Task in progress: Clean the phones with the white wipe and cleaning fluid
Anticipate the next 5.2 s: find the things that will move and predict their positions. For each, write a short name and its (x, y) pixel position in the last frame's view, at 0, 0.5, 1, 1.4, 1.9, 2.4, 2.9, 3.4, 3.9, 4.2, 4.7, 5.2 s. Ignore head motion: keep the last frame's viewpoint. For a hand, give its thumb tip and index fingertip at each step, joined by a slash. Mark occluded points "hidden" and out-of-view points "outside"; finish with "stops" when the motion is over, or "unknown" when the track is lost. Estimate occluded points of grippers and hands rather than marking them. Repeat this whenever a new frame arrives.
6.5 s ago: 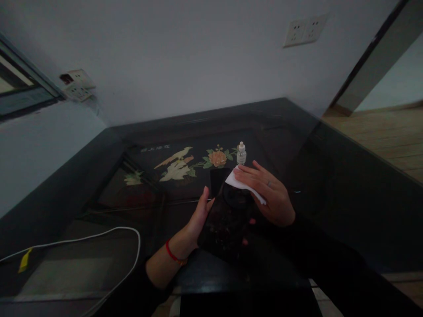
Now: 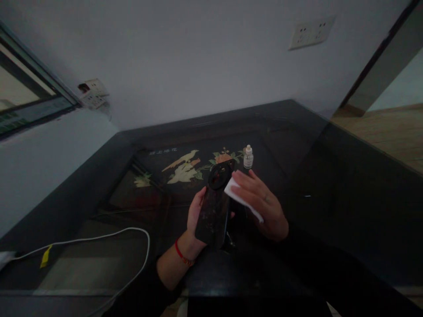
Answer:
black phone case with round camera cutout: (215, 204) (221, 209) (243, 225) (228, 206) (243, 234) (227, 204) (214, 205) (205, 202) (198, 194) stops
black smartphone: (233, 198) (233, 198) (233, 198) (233, 198) (233, 198) (233, 198) (233, 198) (233, 198) (233, 198) (233, 198) (230, 187) (245, 209)
white wipe: (241, 197) (250, 184) (256, 171) (264, 171) (257, 179) (256, 171) (253, 171) (247, 174) (248, 178) (247, 180) (251, 174) (257, 173)
left hand: (210, 188)/(223, 186) (214, 189)/(235, 182) (231, 197)/(260, 211) (216, 186)/(242, 192) (236, 203)/(265, 226) (213, 186)/(236, 184) (213, 187)/(207, 173) (215, 185)/(199, 168) (220, 187)/(212, 171) (221, 190)/(216, 179) (223, 182)/(223, 170) (236, 211)/(233, 183)
right hand: (245, 207)/(230, 191) (253, 189)/(241, 170) (256, 170)/(244, 169) (264, 165)/(251, 164) (258, 176)/(244, 184) (256, 170)/(243, 166) (256, 166)/(244, 166) (250, 171)/(240, 171) (249, 172)/(243, 173) (249, 174)/(243, 173) (258, 166)/(249, 166) (258, 173)/(247, 166)

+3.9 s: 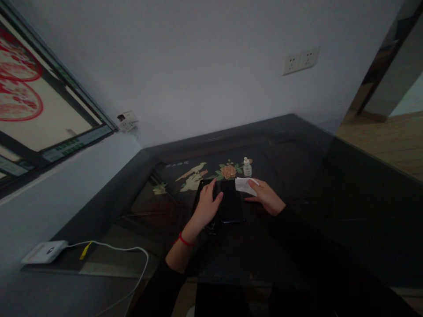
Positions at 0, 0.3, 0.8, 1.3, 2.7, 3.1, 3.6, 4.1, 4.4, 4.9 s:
black smartphone: (231, 202) (231, 202) (229, 193) (240, 211) (237, 214) (235, 206) (233, 202) (230, 200) (229, 200) (224, 195)
white wipe: (246, 186) (246, 188) (248, 182) (250, 180) (231, 205) (229, 210) (228, 217) (230, 215) (232, 209) (226, 230)
left hand: (222, 194)/(216, 180) (223, 196)/(219, 187) (223, 188)/(224, 179) (232, 212)/(232, 189) (219, 197)/(231, 190) (217, 196)/(227, 188) (214, 194)/(223, 185) (213, 192)/(222, 183) (212, 192)/(221, 184) (208, 191)/(216, 182)
right hand: (246, 180)/(242, 182) (247, 182)/(242, 181) (252, 174)/(246, 175) (250, 180)/(242, 175) (238, 203)/(225, 195) (237, 206)/(223, 200) (237, 210)/(221, 205) (237, 211)/(222, 206) (237, 210)/(223, 204) (233, 220)/(219, 216)

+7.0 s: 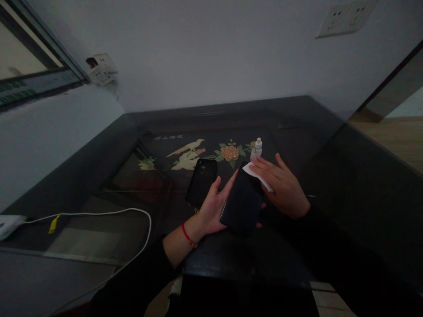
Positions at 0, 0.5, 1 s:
black smartphone: (243, 198) (237, 193) (235, 188)
white wipe: (256, 174) (256, 173) (248, 196)
left hand: (221, 176)/(240, 171) (217, 173)/(234, 166) (215, 173)/(230, 165)
right hand: (259, 183)/(243, 173) (257, 185)/(242, 174) (251, 200)/(237, 189)

